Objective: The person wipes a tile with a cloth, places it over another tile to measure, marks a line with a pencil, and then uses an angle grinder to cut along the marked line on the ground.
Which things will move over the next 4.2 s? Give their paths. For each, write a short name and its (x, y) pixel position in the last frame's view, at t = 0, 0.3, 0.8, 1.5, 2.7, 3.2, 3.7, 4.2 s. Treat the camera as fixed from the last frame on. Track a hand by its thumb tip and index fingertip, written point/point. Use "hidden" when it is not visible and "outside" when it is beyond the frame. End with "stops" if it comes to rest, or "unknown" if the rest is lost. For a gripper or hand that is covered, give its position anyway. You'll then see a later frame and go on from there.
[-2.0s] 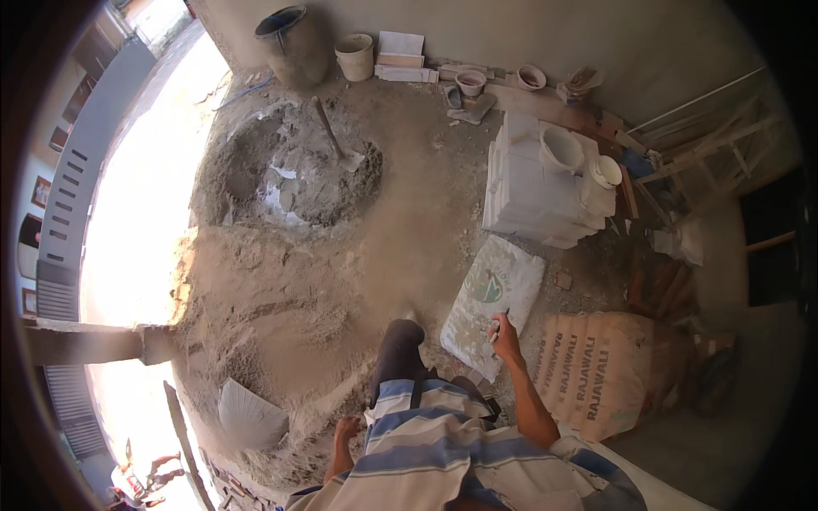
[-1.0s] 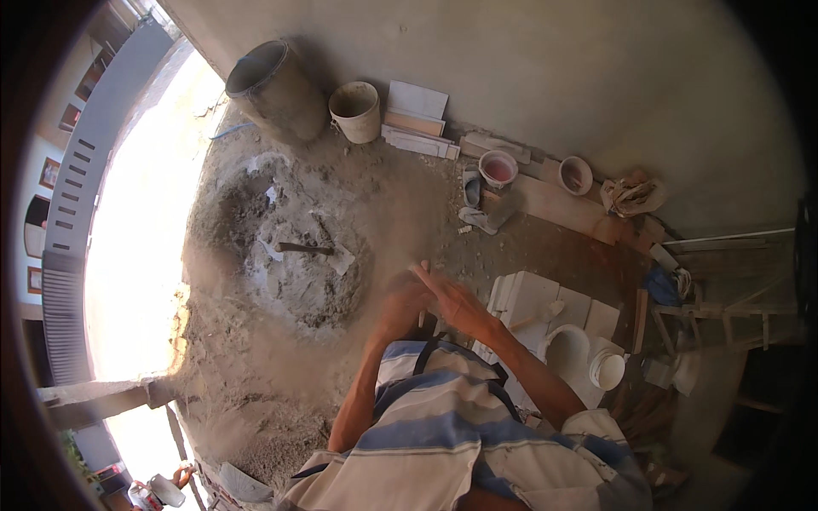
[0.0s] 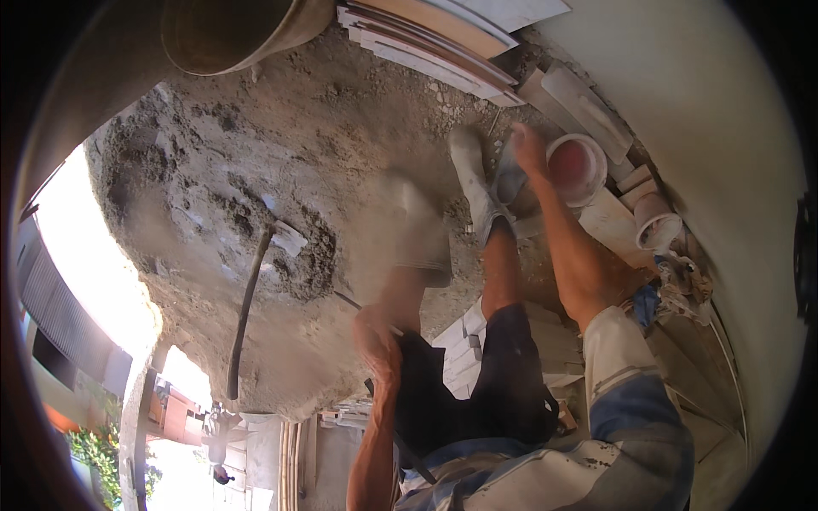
narrow beige tile strip: (441, 26) (441, 26) (457, 61) (442, 44) (432, 48) (500, 25) (348, 374) (413, 446)
black marker pen with white end: (364, 310) (399, 310) (403, 300) hidden hidden (405, 301) outside outside
left hand: (375, 312)/(377, 306) (405, 312)/(406, 307) (413, 302)/(412, 297) (426, 306)/(421, 294) (435, 304)/(427, 291) (404, 301)/(408, 292) outside outside
right hand: (513, 132)/(515, 121) (501, 107)/(517, 101) (505, 107)/(512, 104) (527, 50)/(536, 45) (522, 39)/(530, 25) (661, 34)/(659, 35) (669, 304)/(641, 272) (607, 425)/(606, 376)

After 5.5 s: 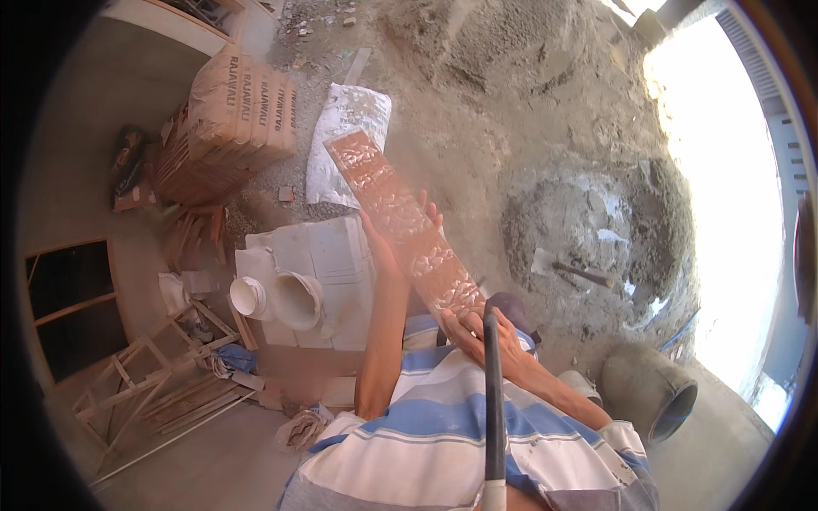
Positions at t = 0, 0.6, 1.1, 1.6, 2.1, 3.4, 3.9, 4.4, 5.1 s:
narrow beige tile strip: (405, 224) (278, 68) (241, 5) (227, 1) outside outside outside outside outside
left hand: (361, 214)/(403, 192) (244, 106)/(273, 90) (222, 18)/(238, 4) (210, 2)/(222, 3) outside outside outside outside outside
right hand: (463, 339)/(451, 312) (353, 55)/(351, 66) outside outside outside outside outside outside outside

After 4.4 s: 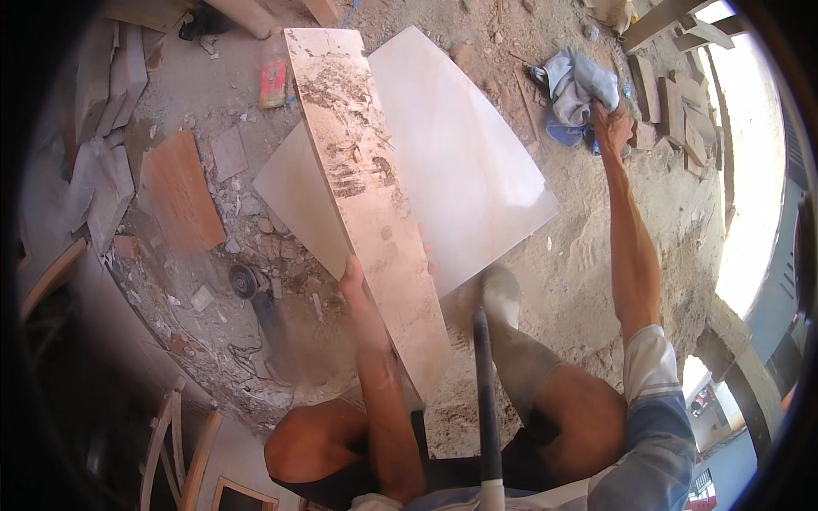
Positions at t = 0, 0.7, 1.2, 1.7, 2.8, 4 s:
narrow beige tile strip: (371, 204) (599, 199) (616, 222) (598, 221) (668, 111) (628, 149)
blue and white cloth: (578, 92) (648, 202) (683, 193) (679, 162) (600, 225) (630, 125)
left hand: (335, 254)/(391, 220) (632, 135)/(637, 172) (628, 189)/(629, 220) (619, 180)/(620, 211) (695, 65)/(695, 94) (639, 99)/(648, 119)
right hand: (590, 101)/(614, 96) (599, 236)/(633, 205) (703, 189)/(711, 189) (678, 143)/(694, 134) (615, 251)/(630, 224) (650, 153)/(680, 135)

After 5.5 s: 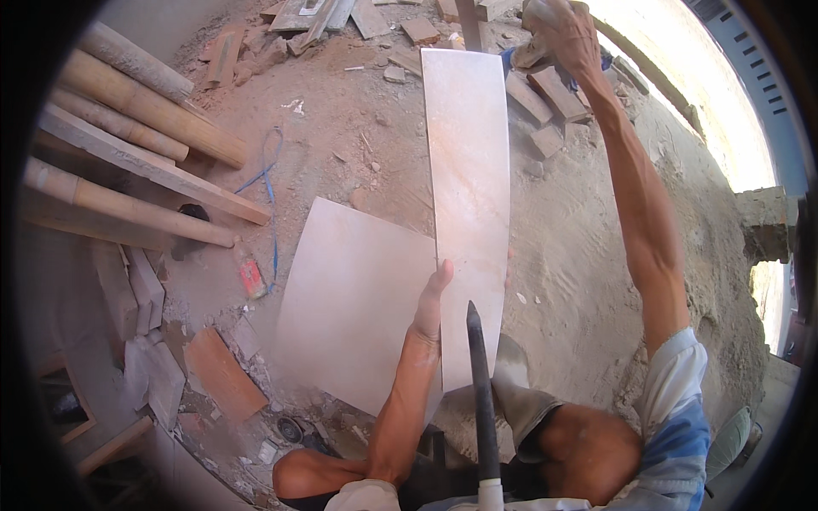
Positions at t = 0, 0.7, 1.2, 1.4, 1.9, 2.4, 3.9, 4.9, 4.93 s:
narrow beige tile strip: (470, 211) (313, 325) (352, 361) (359, 360) (363, 355) (363, 356) (367, 357) (374, 359) (373, 360)
blue and white cloth: (537, 38) (527, 94) stops
left hand: (438, 254)/(491, 238) (285, 332)/(306, 295) (338, 359)/(345, 346) (349, 357)/(345, 350) (353, 353)/(336, 360) (356, 354)/(336, 363) (276, 314)/(271, 313) stops
right hand: (537, 11)/outside (438, 368)/(413, 337) (448, 393)/(427, 385) (455, 390)/(436, 388) (463, 376)/(444, 379) (471, 371)/(446, 377) (467, 375)/(455, 370) stops

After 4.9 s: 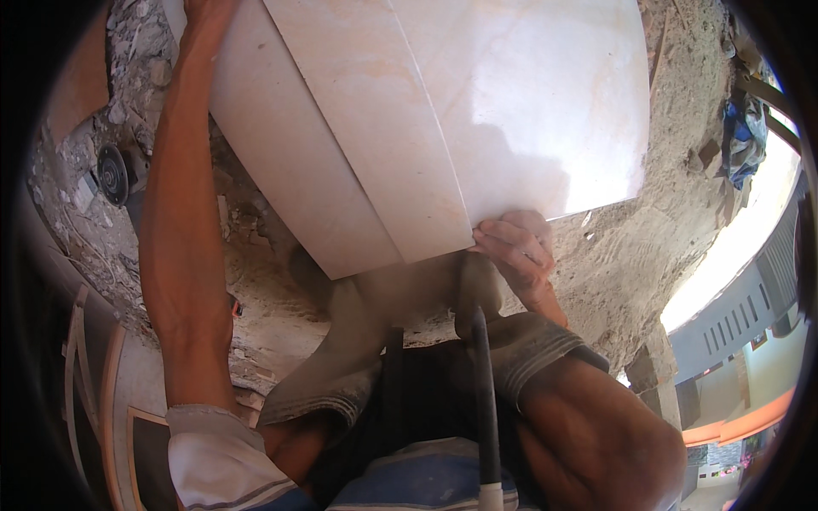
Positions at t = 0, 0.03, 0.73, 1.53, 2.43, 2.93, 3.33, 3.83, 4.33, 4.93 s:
narrow beige tile strip: (373, 109) (370, 109) (329, 6) (301, 2) (325, 38) (366, 66) (342, 81) (329, 85) (342, 100) (371, 127)
black marker pen with white end: (487, 411) (487, 411) (487, 411) (487, 411) (487, 411) (517, 398) hidden hidden outside (494, 162)
right hand: (475, 245)/(478, 236) (476, 243)/(479, 235) (485, 253)/(481, 243) (484, 252)/(485, 247) (481, 253)/(493, 237) (511, 510)/outside unknown

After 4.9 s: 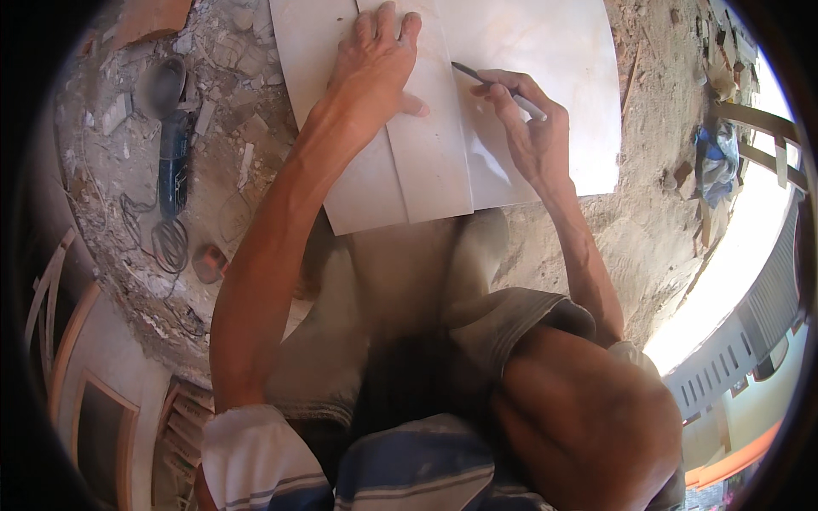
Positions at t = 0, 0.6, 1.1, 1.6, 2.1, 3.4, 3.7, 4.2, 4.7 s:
narrow beige tile strip: (417, 77) (430, 69) (449, 59) stops
black marker pen with white end: (501, 89) (510, 217) (530, 203) (510, 206) (604, 144) (725, 333) hidden hidden hidden
small white marker cap: (533, 110) (544, 240) (587, 185) (555, 61) (573, 63) hidden hidden hidden hidden
right hand: (495, 87)/(487, 79) (513, 222)/(503, 213) (545, 203)/(533, 212) (556, 186)/(540, 213) (666, 182)/(663, 160) (760, 372)/(778, 339) unknown

